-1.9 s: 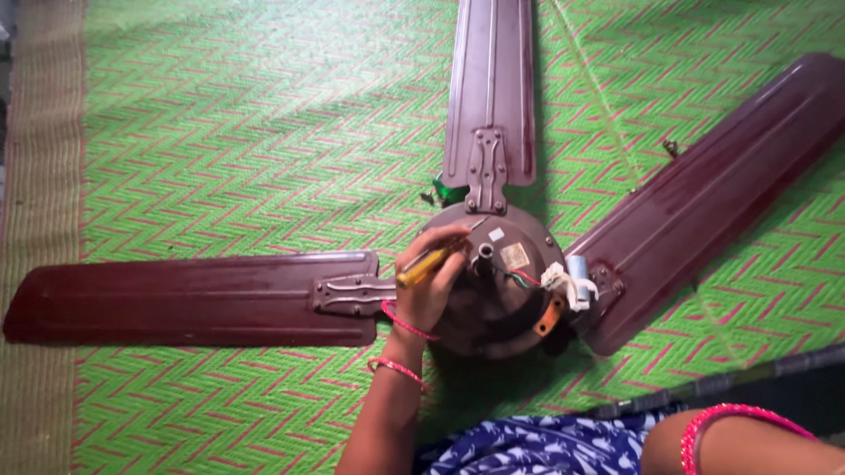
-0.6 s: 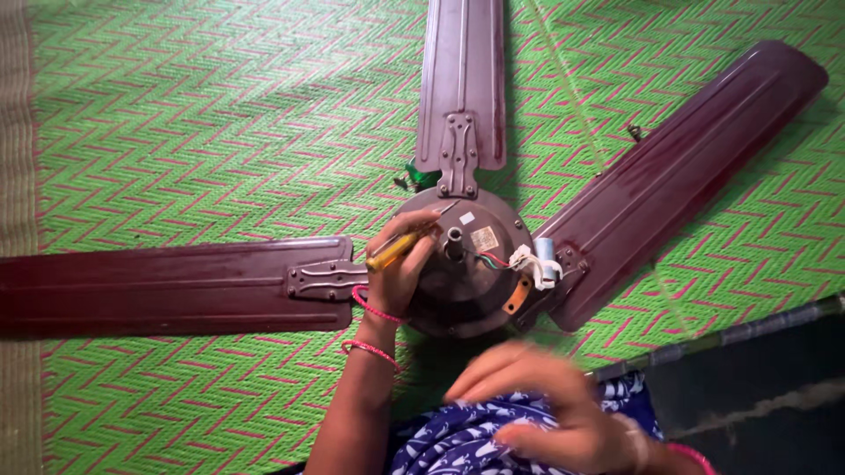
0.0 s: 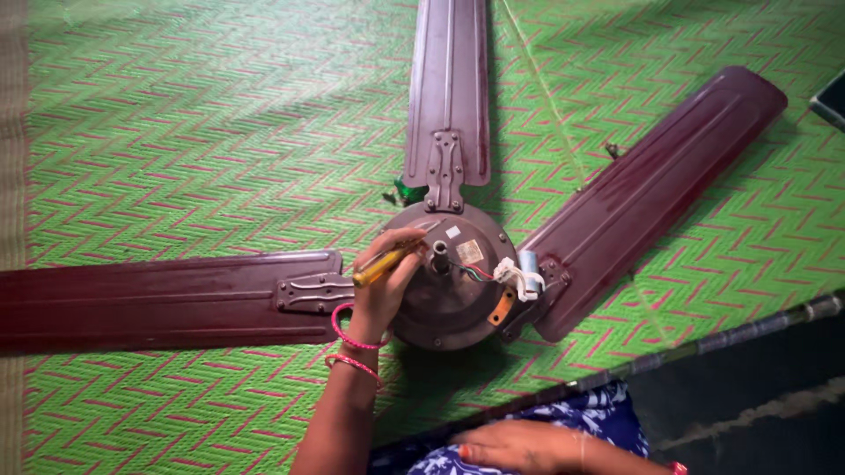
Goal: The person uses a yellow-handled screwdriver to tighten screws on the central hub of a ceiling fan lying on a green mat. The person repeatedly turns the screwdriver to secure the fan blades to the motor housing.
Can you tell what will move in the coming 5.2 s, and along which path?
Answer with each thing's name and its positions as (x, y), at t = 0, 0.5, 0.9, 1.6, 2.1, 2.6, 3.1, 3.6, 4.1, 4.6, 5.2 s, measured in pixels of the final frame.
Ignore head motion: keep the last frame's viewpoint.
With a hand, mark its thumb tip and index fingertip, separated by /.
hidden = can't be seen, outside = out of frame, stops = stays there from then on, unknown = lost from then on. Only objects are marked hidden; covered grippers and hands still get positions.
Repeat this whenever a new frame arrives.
yellow-handled screwdriver: (391, 260) (378, 262) (396, 258) (388, 196) (401, 187) (409, 179) (408, 180) (410, 179) (415, 177) (411, 177) (413, 159)
left hand: (418, 253)/(419, 234) (398, 250)/(410, 234) (411, 251)/(405, 236) (402, 200)/(400, 198) (418, 187)/(397, 193) (429, 179)/(405, 189) (427, 180)/(406, 190) (431, 180)/(407, 189) (428, 180)/(411, 181) (421, 186)/(407, 168) (426, 185)/(415, 175)
right hand: (465, 453)/(455, 447) (538, 442)/(553, 433) (493, 242)/(490, 224) (468, 200)/(457, 177) (469, 200)/(459, 185) (467, 200)/(457, 189) (467, 199)/(458, 189) (465, 199)/(457, 189) (421, 161)/(408, 116) (407, 177)/(377, 153) (390, 155)/(403, 134)

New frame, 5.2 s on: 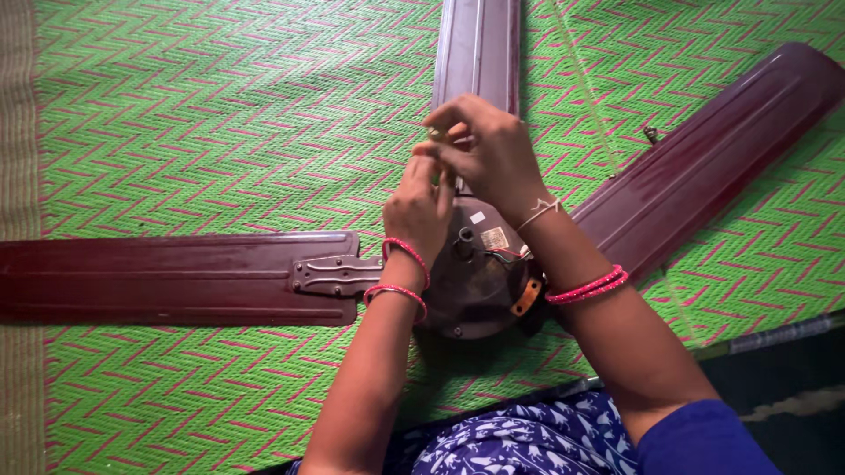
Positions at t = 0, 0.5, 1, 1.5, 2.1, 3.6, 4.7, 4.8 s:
yellow-handled screwdriver: (438, 148) (452, 158) (457, 157) (461, 156) (466, 157) (471, 153) (460, 161) (460, 163)
left hand: (448, 176)/(437, 165) (452, 175)/(453, 162) (456, 173)/(452, 164) (460, 170)/(451, 168) (463, 176)/(456, 170) stops
right hand: (417, 143)/(432, 121) (438, 137)/(437, 115) (456, 139)/(446, 124) (472, 135)/(453, 124) (464, 93)/(488, 144) (456, 105)/(488, 142) (439, 110)/(476, 154) (432, 115)/(474, 154)

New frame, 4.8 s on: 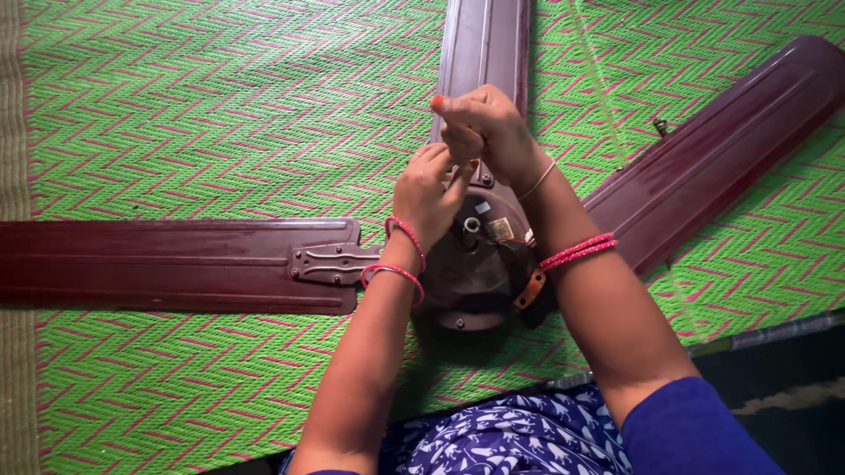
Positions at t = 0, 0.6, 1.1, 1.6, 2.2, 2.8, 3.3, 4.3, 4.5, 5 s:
yellow-handled screwdriver: (469, 149) (456, 147) (445, 147) (460, 142) (465, 143) (468, 141) (465, 141) (459, 139) (454, 135) (467, 137)
left hand: (472, 165)/(467, 157) (477, 159)/(450, 157) (462, 159)/(446, 151) (466, 159)/(460, 140) (475, 155)/(453, 155) (470, 154)/(464, 148) (475, 153)/(452, 153) (467, 154)/(452, 143) (466, 151)/(449, 144) (482, 153)/(464, 143)
right hand: (443, 98)/(485, 140) (454, 122)/(472, 112) (438, 139)/(461, 122) (466, 123)/(463, 103) (454, 121)/(467, 87) (466, 126)/(464, 107) (459, 117)/(472, 99) (460, 133)/(466, 104) (449, 137)/(468, 104) (462, 113)/(469, 91)

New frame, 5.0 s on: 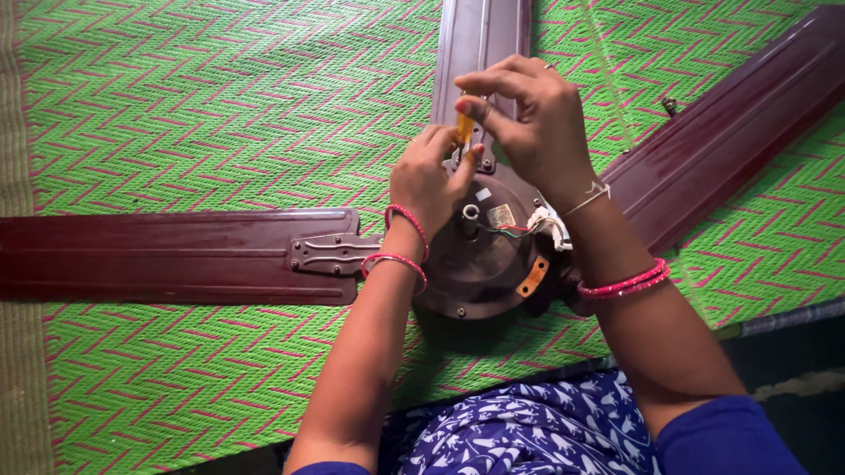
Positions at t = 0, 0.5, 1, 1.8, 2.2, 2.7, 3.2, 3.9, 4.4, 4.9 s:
yellow-handled screwdriver: (463, 131) (473, 135) (470, 135) (472, 138) (469, 141) (475, 135) (476, 135) (477, 136) (483, 124) (481, 130)
left hand: (480, 147)/(460, 137) (474, 147)/(464, 142) (474, 148)/(455, 153) (472, 148)/(462, 146) stops
right hand: (456, 106)/(463, 84) (468, 111)/(467, 94) (460, 112)/(470, 90) (465, 119)/(462, 100) (460, 122)/(456, 109) (469, 110)/(459, 102) (467, 109)/(463, 93) (471, 111)/(464, 96) (460, 115)/(469, 105) (476, 105)/(485, 69)

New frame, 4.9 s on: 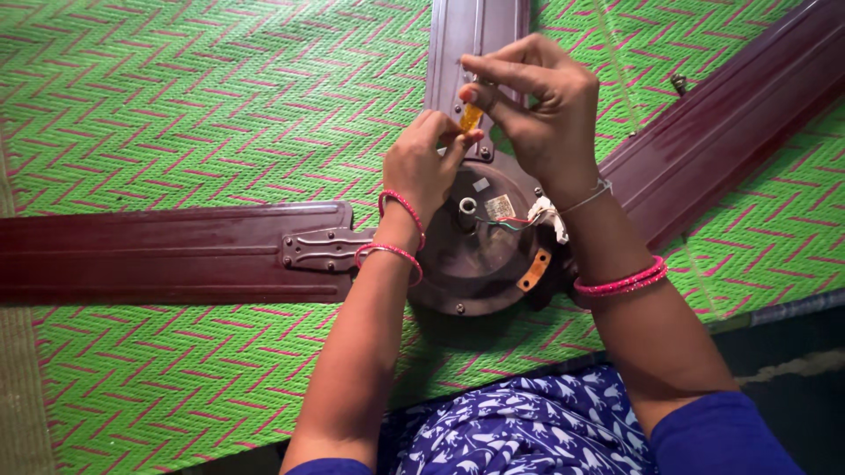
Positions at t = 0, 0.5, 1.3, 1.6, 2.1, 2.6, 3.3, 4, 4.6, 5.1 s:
yellow-handled screwdriver: (470, 119) (464, 115) (452, 108) (402, 103) (375, 112) (376, 109) (380, 109) (383, 107) (384, 101) (415, 94)
left hand: (466, 135)/(454, 135) (464, 134)/(462, 124) (455, 124)/(446, 117) (419, 112)/(408, 111) (401, 115)/(404, 124) (406, 117)/(406, 127) (410, 119)/(411, 128) (412, 115)/(413, 124) (415, 112)/(413, 120) (416, 110)/(418, 120)
right hand: (463, 93)/(470, 56) (471, 83)/(451, 53) (460, 98)/(459, 65) (454, 146)/(469, 140) (447, 158)/(467, 149) (449, 158)/(459, 139) (457, 156)/(451, 142) (457, 152)/(454, 145) (449, 153)/(459, 142) (453, 149)/(461, 138)

